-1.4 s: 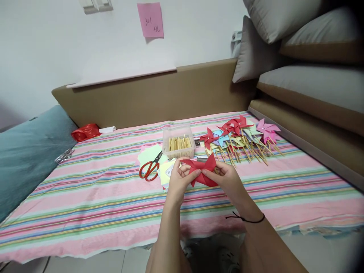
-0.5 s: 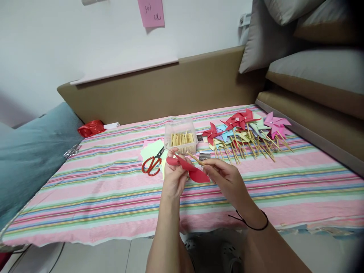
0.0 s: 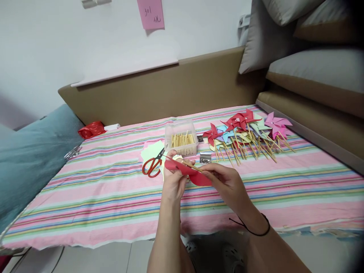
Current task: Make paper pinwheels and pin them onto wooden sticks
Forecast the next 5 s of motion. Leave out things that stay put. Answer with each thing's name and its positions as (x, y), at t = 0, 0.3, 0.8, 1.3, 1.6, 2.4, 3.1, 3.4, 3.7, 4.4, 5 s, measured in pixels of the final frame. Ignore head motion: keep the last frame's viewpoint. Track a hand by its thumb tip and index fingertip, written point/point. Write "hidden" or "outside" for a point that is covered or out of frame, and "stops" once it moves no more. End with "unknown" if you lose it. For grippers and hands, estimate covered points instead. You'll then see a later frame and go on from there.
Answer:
red paper pinwheel on a stick: (188, 172) (184, 178) (182, 178) (178, 180) (177, 182) (182, 157) (180, 154) (188, 148) (190, 148) (189, 147) (191, 145)
left hand: (188, 167)/(175, 155) (184, 165)/(174, 157) (179, 165)/(172, 160) (175, 162)/(170, 162) (174, 163)/(169, 164) (178, 157)/(165, 154) (177, 155)/(163, 152) (179, 154)/(171, 153) (186, 157)/(179, 153) (188, 159)/(187, 163) (191, 159)/(186, 160)
right hand: (203, 172)/(198, 174) (201, 175)/(194, 174) (201, 177)/(194, 174) (200, 179)/(192, 175) (199, 180)/(191, 177) (195, 187)/(194, 188) (197, 188)/(197, 189) (202, 181)/(203, 182) (203, 179)/(203, 181) (203, 177)/(204, 180) (205, 175)/(205, 178)

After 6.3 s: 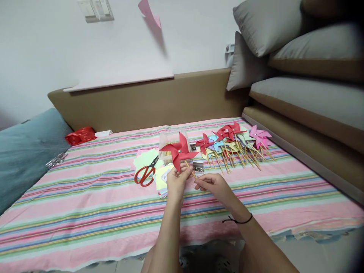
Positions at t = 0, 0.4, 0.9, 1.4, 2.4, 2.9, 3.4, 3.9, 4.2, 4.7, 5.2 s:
red paper pinwheel on a stick: (179, 151) (221, 123) (223, 134) (220, 135) stops
pale yellow pinwheel paper: (163, 177) (163, 177) (163, 177) (163, 177) (163, 177) (157, 183) (159, 183) (174, 174) (176, 177) (185, 177) (190, 171)
small white packet: (165, 177) (165, 177) (165, 177) (165, 177) (166, 176) (164, 176) (157, 174) (166, 176) stops
left hand: (194, 167)/(189, 164) (184, 166)/(180, 162) (160, 162)/(157, 162) (158, 169)/(155, 168) (169, 180)/(166, 179) (168, 179)/(164, 180) (163, 174)/(159, 178) (169, 179)/(165, 179) (171, 180)/(166, 177) (176, 160)/(182, 169) (194, 168)/(191, 166)
right hand: (195, 180)/(195, 186) (226, 146)/(226, 153) (229, 148)/(231, 152) (232, 146)/(238, 156) (179, 179)/(177, 174) (174, 180)/(171, 173) (178, 181)/(175, 169) (196, 172)/(195, 160) (200, 173)/(199, 160) (203, 177)/(204, 165) (204, 174)/(203, 174)

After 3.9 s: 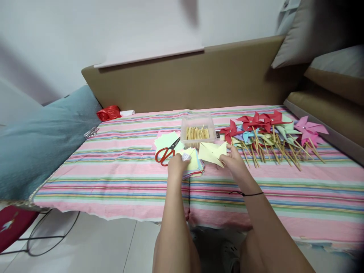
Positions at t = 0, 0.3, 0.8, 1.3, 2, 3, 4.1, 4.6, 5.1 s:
pale yellow pinwheel paper: (213, 153) (219, 155) (240, 156) (260, 148) (256, 155) (250, 152) (256, 152) (253, 153) (252, 154)
left hand: (188, 161)/(184, 160) (190, 163)/(185, 159) (201, 142)/(206, 152) (222, 153)/(216, 151) (229, 167)/(215, 152) (224, 160)/(213, 151) (224, 161)/(210, 150) (224, 159)/(208, 150) (224, 162)/(208, 150)
right hand: (220, 158)/(220, 146) (227, 159)/(226, 146) (232, 164)/(232, 151) (232, 161)/(231, 161) (236, 161)/(234, 163) (229, 156)/(231, 162) stops

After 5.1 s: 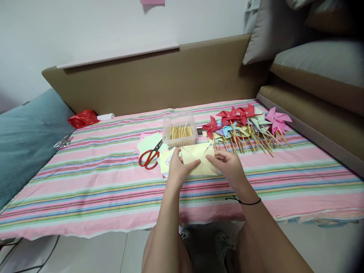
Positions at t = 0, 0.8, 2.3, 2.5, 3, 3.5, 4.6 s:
left hand: (203, 160)/(189, 150) (201, 158)/(189, 149) (199, 158)/(189, 149) (201, 159)/(191, 151) (202, 157)/(192, 151) (203, 160)/(191, 150) (188, 148)/(185, 148)
right hand: (206, 155)/(208, 160) (204, 157)/(202, 158) (205, 154)/(211, 140) (204, 156)/(212, 142) (205, 156)/(214, 140) (204, 157)/(214, 139) (203, 163)/(208, 149)

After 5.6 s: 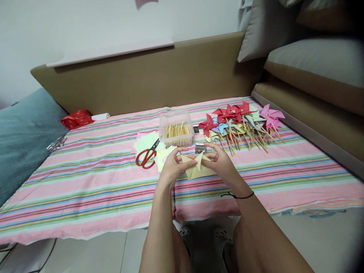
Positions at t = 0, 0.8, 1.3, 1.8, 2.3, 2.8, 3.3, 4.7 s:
left hand: (198, 162)/(189, 151) (197, 159)/(187, 150) (196, 160)/(188, 151) (196, 160)/(187, 149) (196, 160)/(187, 149) (198, 160)/(187, 149) (198, 161)/(184, 150) (196, 157)/(198, 160)
right hand: (198, 159)/(203, 145) (198, 160)/(203, 146) (198, 161)/(203, 146) (198, 162)/(203, 145) (198, 161)/(204, 147) (199, 159)/(206, 146) (199, 160)/(205, 143) (203, 154)/(212, 143)

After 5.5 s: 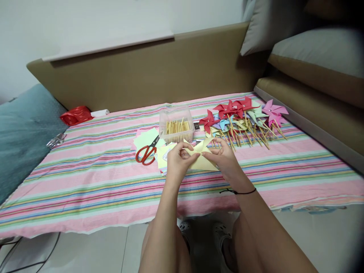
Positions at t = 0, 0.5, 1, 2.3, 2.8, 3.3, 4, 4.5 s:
pale yellow pinwheel paper: (201, 155) (200, 154) (200, 155) (198, 157) (198, 157) (187, 147) (191, 147) (193, 148)
left hand: (201, 153)/(191, 150) (202, 153)/(185, 144) (202, 153)/(184, 144) (200, 156)/(183, 144) (198, 156)/(182, 146) (188, 146)/(172, 146) (192, 146)/(176, 146) (193, 146)/(178, 146)
right hand: (201, 152)/(211, 140) (202, 153)/(211, 140) (201, 153)/(211, 140) (199, 156)/(208, 139) (200, 155)/(209, 140) (206, 148)/(205, 147) (196, 151)/(195, 148) (193, 155)/(195, 150)

